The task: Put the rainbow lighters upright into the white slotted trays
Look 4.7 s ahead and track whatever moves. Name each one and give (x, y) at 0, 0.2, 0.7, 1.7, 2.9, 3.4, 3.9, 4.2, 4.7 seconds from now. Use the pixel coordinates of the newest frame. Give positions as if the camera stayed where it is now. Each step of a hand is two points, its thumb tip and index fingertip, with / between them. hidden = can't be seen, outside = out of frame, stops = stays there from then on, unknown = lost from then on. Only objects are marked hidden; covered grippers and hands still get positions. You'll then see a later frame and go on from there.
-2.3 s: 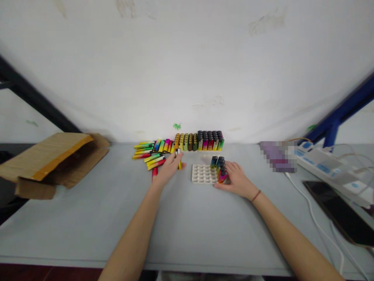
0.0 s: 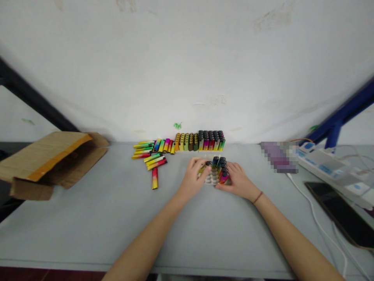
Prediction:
white and yellow lighter: (204, 168) (209, 170) (211, 167) (214, 166) stops
red and yellow lighter: (155, 178) (155, 178) (155, 178) (155, 182) (187, 165) (185, 165) (184, 165) (183, 165) (194, 167)
left hand: (209, 167)/(210, 164) (213, 171)/(215, 166) (213, 170)/(212, 162) (165, 161)/(165, 164) (188, 153)/(190, 167) (182, 156)/(186, 167) stops

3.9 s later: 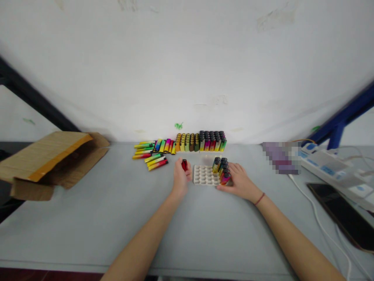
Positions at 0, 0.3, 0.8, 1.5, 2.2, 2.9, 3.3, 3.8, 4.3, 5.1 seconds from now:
red and yellow lighter: (185, 165) (185, 165) (195, 167) (209, 171) (210, 171) (215, 171) stops
red and yellow lighter: (158, 165) (158, 165) (158, 165) (158, 165) (158, 165) (158, 165) (162, 165) (167, 166) (176, 162) (180, 163)

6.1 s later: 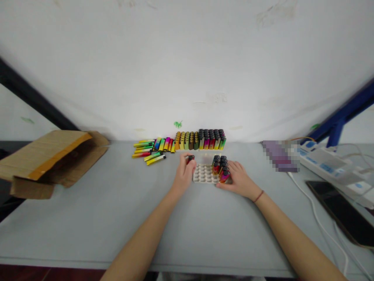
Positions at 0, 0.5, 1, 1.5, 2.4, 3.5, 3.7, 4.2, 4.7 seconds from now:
red and yellow lighter: (189, 160) (212, 173) (213, 172) (216, 172) stops
white and yellow lighter: (155, 160) (155, 160) (155, 160) (155, 160) (160, 158) (180, 165) stops
left hand: (193, 158)/(193, 158) (216, 175)/(219, 171) (214, 173)/(213, 168) (213, 175)/(217, 169) (166, 156)/(167, 153) (177, 150)/(182, 162) (178, 153)/(182, 166) (181, 156)/(184, 165) (179, 157)/(182, 165)

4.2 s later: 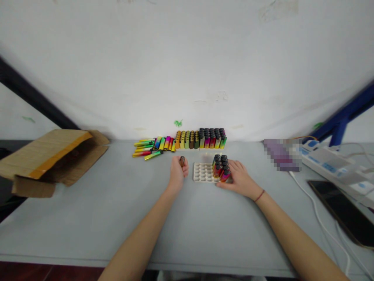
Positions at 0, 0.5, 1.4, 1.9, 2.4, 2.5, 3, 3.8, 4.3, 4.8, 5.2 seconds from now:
white and yellow lighter: (182, 162) (180, 163) (199, 167) (211, 172) (214, 176) (216, 177) stops
green and yellow lighter: (153, 155) (153, 155) (153, 155) (153, 155) (153, 155) (153, 155) (153, 155) (154, 154) (159, 149) (169, 154) (179, 158)
left hand: (181, 155)/(184, 164) (179, 156)/(182, 164) (204, 163)/(203, 163) (218, 175)/(218, 171) (219, 182)/(217, 173) (217, 183)/(218, 175) (206, 180)/(220, 172) (157, 157)/(156, 152) (155, 151)/(161, 156) unknown

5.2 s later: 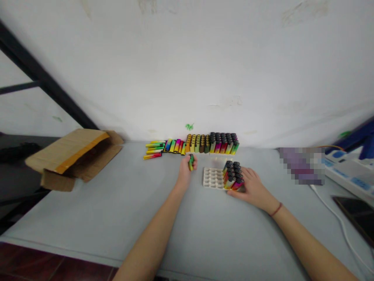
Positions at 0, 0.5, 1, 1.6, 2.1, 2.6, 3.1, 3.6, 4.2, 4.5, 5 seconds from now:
green and yellow lighter: (191, 162) (191, 163) (190, 162) (191, 162) (190, 162) (201, 162) (214, 167) (220, 168) stops
red and yellow lighter: (153, 156) (153, 156) (153, 156) (153, 156) (153, 156) (153, 156) (153, 156) (153, 156) (150, 157) (156, 157) (169, 160)
left hand: (190, 155)/(195, 161) (189, 154)/(192, 166) (187, 154)/(191, 165) (189, 156)/(193, 165) (187, 155)/(191, 164) (206, 160)/(204, 155) (218, 168)/(219, 162) (215, 170)/(221, 163) (168, 158)/(167, 149) (160, 162)/(160, 153) (169, 164)/(169, 158)

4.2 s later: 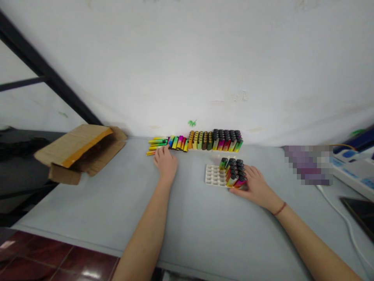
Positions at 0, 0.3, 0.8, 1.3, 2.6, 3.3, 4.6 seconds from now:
red and yellow lighter: (153, 153) (158, 153) (172, 156) (189, 153) (193, 160) (193, 161) (219, 168)
left hand: (171, 155)/(170, 145) (163, 158)/(163, 149) (171, 160)/(172, 154) (194, 154)/(192, 152) (191, 153)/(193, 164) (191, 152)/(194, 163) (221, 170)/(223, 165)

